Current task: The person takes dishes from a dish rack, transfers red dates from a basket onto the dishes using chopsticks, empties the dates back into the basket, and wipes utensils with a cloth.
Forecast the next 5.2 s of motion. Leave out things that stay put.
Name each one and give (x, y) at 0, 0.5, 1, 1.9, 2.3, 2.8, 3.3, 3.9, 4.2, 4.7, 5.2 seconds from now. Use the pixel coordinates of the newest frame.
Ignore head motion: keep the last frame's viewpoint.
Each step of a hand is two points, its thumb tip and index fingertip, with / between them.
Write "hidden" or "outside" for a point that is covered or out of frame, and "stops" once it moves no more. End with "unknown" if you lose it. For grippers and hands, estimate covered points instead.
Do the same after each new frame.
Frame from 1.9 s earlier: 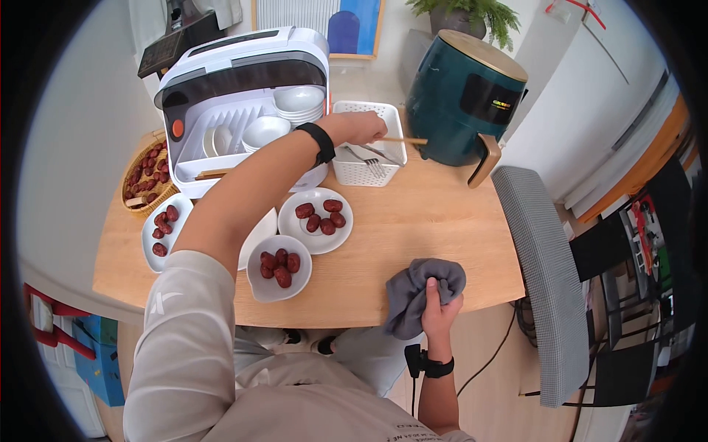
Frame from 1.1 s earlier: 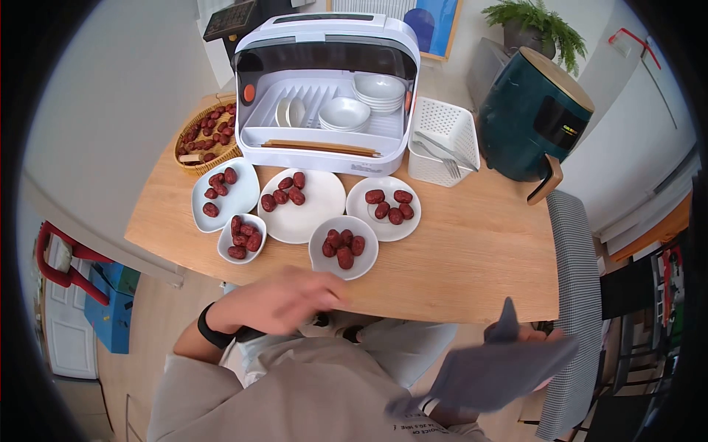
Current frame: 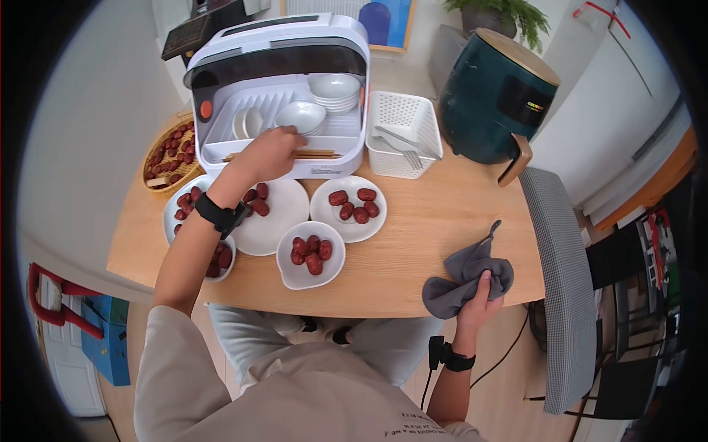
grey cloth: (467, 278) (464, 277) (469, 287) (452, 322) (343, 347) (385, 322) (377, 321) (468, 269) (466, 268) (465, 268) (473, 277)
metal table knife: (407, 141) (417, 142) (459, 317) (232, 298) (300, 275) (290, 307) (267, 277) (299, 137) (307, 147) (255, 155) hidden
metal fork: (399, 151) (399, 151) (399, 151) (399, 151) (399, 151) (399, 151) (399, 151) (399, 151) (399, 151) (399, 151) (433, 101)
left hand: (293, 152)/(308, 147) (396, 131)/(398, 133) (382, 317)/(405, 302) (267, 308)/(284, 311) (322, 324)/(335, 323) (290, 307)/(297, 302) (300, 291)/(301, 297) (284, 137)/(287, 133) (292, 150)/(293, 151) (381, 140)/(390, 137) (430, 123)/(435, 121)
right hand: (488, 272)/(484, 266) (484, 269)/(479, 268) (523, 320)/(504, 278) (508, 336)/(493, 300) (336, 340)/(329, 318) (392, 340)/(394, 325) (387, 347)/(380, 319) (471, 274)/(473, 260) (463, 274)/(459, 265) (468, 273)/(463, 265) (491, 284)/(484, 265)

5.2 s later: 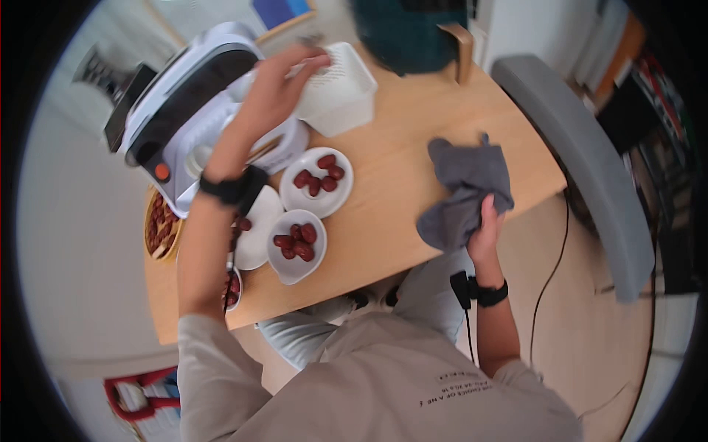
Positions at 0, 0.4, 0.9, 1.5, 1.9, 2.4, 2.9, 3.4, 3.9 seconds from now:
grey cloth: (467, 193) (394, 271) (317, 363) (279, 356) (300, 348) (324, 357) (322, 323) (277, 354) (320, 321)
metal fork: (310, 46) hidden hidden hidden hidden hidden (181, 312) (184, 319) (179, 351)
left hand: (320, 67)/(328, 61) (330, 323)/(346, 301) (317, 358)/(324, 341) (315, 362)/(318, 345) (286, 356)/(288, 342) (285, 351)/(286, 344) (194, 320)/(192, 315) (200, 328)/(192, 325) (186, 349)/(187, 353)
right hand: (487, 194)/(476, 175) (485, 245)/(417, 223) (365, 406)/(337, 390) (291, 371)/(265, 364) (284, 315)/(289, 361) (316, 322)/(317, 354) (295, 311)/(286, 285) (264, 358)/(257, 342) (293, 334)/(269, 286)

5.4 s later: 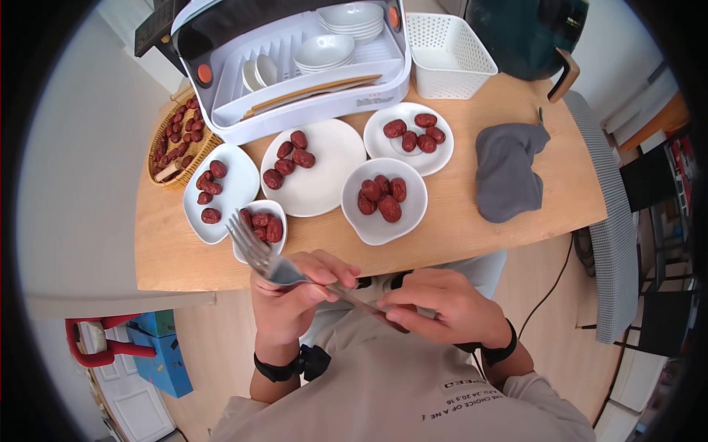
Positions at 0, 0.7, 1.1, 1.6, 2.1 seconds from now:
metal fork: (315, 285) (335, 89) (320, 92) (337, 72) (340, 74)
left hand: (319, 294)/(323, 279) (217, 309)/(237, 292) (231, 312)/(248, 300) (281, 322)/(294, 316) (319, 319)/(321, 309)
right hand: (392, 323)/(386, 304) (392, 90)/(389, 92) (379, 86)/(375, 83) stops

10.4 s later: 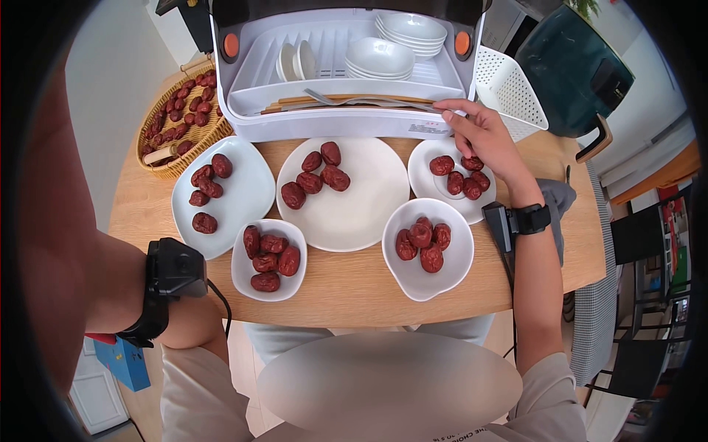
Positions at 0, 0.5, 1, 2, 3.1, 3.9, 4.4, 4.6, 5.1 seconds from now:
right hand: (447, 115)/(435, 111) (446, 115)/(432, 115) (446, 117)/(437, 108) (617, 61)/(595, 54) (539, 100)/(525, 93) (539, 97)/(522, 89) (544, 59)/(528, 54) (544, 54)/(524, 48) (512, 74)/(493, 68)

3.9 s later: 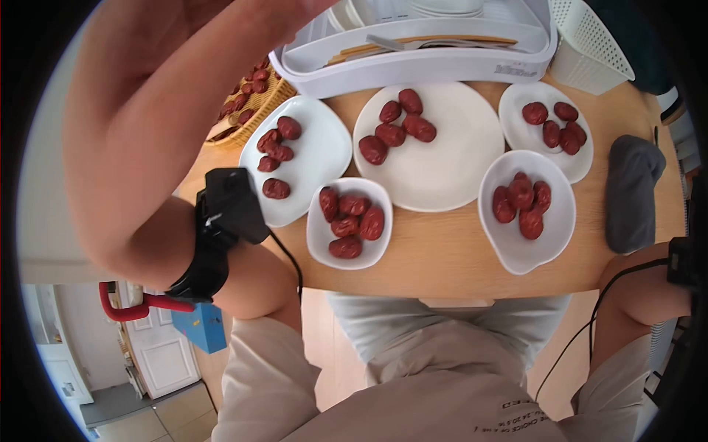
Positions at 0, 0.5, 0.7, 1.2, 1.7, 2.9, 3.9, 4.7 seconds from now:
left hand: outside outside outside outside (95, 210)/(93, 204) (126, 248)/(121, 244) (121, 271)/(116, 269) (116, 273)/(109, 273)

